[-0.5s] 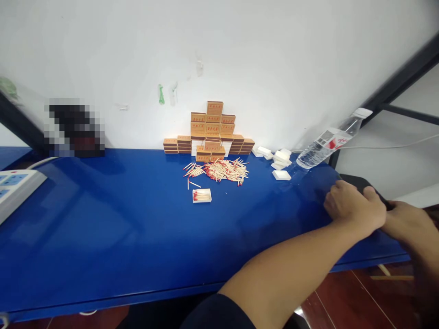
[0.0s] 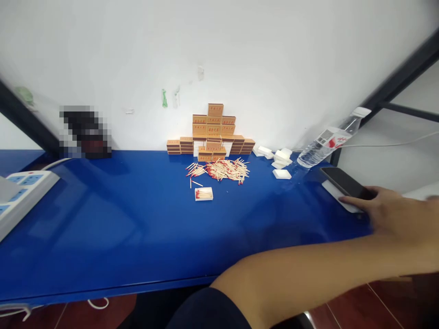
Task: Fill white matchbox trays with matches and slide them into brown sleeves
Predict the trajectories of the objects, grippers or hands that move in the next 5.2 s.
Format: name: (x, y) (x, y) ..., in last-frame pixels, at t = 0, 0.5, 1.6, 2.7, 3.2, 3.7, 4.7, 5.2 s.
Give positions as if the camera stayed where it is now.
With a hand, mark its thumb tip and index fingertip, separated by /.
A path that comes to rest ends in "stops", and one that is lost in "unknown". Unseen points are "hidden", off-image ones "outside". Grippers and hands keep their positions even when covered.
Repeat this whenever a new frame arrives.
black smartphone: (353, 184) (345, 181) (320, 174) stops

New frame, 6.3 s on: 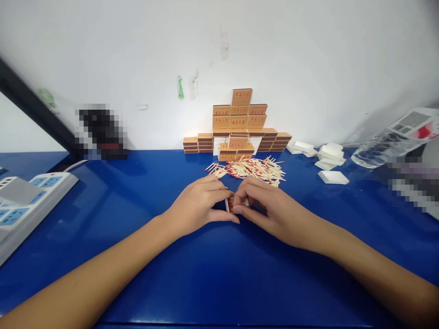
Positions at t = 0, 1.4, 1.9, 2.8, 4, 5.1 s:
left hand: (240, 225)/(233, 204) (242, 219)/(239, 197) (243, 219)/(238, 198) (241, 212)/(235, 195) (240, 210)/(237, 192) (242, 211)/(238, 191)
right hand: (237, 207)/(239, 211) (253, 181)/(262, 182) (261, 178)/(246, 176) (252, 179)/(250, 181) (246, 193)/(247, 196) (248, 191)/(257, 198)

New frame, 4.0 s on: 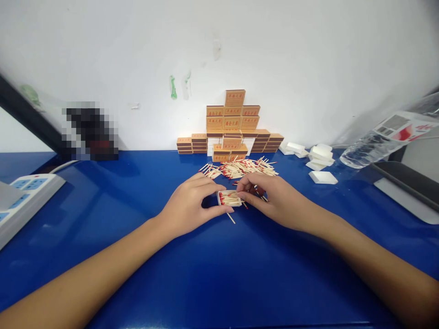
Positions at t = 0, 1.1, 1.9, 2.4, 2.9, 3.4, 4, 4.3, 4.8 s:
white matchbox tray: (230, 198) (230, 198) (231, 199) (230, 199) (229, 198) (233, 198) (217, 180) (216, 177) (224, 184)
red-tipped wooden match: hidden hidden hidden hidden hidden hidden (242, 204) (237, 202) (241, 178)
left hand: (233, 211)/(230, 193) (235, 212)/(231, 192) (233, 214)/(229, 195) (233, 214)/(229, 195) (233, 213)/(230, 193) (237, 214)/(232, 192) (221, 193)/(216, 176) (220, 189)/(214, 173) (227, 196)/(221, 179)
right hand: (239, 193)/(240, 197) (240, 192)/(249, 199) (235, 206)/(236, 208) (235, 208)/(238, 206) (237, 198)/(230, 193) (230, 193)/(234, 195) (243, 199)/(241, 204) (242, 198)/(242, 204) (249, 179)/(245, 182)

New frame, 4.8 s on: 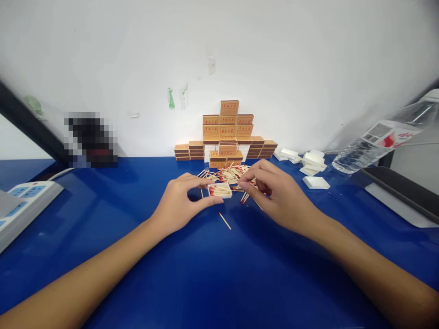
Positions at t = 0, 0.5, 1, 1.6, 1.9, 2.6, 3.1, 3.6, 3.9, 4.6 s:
white matchbox tray: (220, 190) (225, 200) (223, 201) (224, 199) (221, 194) (227, 205) (225, 201) (218, 187) (223, 198) (213, 181)
left hand: (223, 203)/(217, 185) (226, 211)/(221, 192) (227, 210)/(221, 193) (225, 208)/(219, 190) (225, 209)/(219, 190) (232, 221)/(226, 200) (231, 216)/(225, 196) (222, 202)/(215, 184) (226, 212)/(222, 193) (216, 194)/(211, 176)
right hand: (244, 185)/(240, 188) (242, 198)/(245, 201) (242, 193)/(243, 197) (239, 195)/(242, 196) (242, 185)/(244, 190) (229, 204)/(232, 206) (234, 203)/(231, 204) (245, 195)/(247, 197) (241, 190)/(242, 195) (226, 220)/(232, 215)

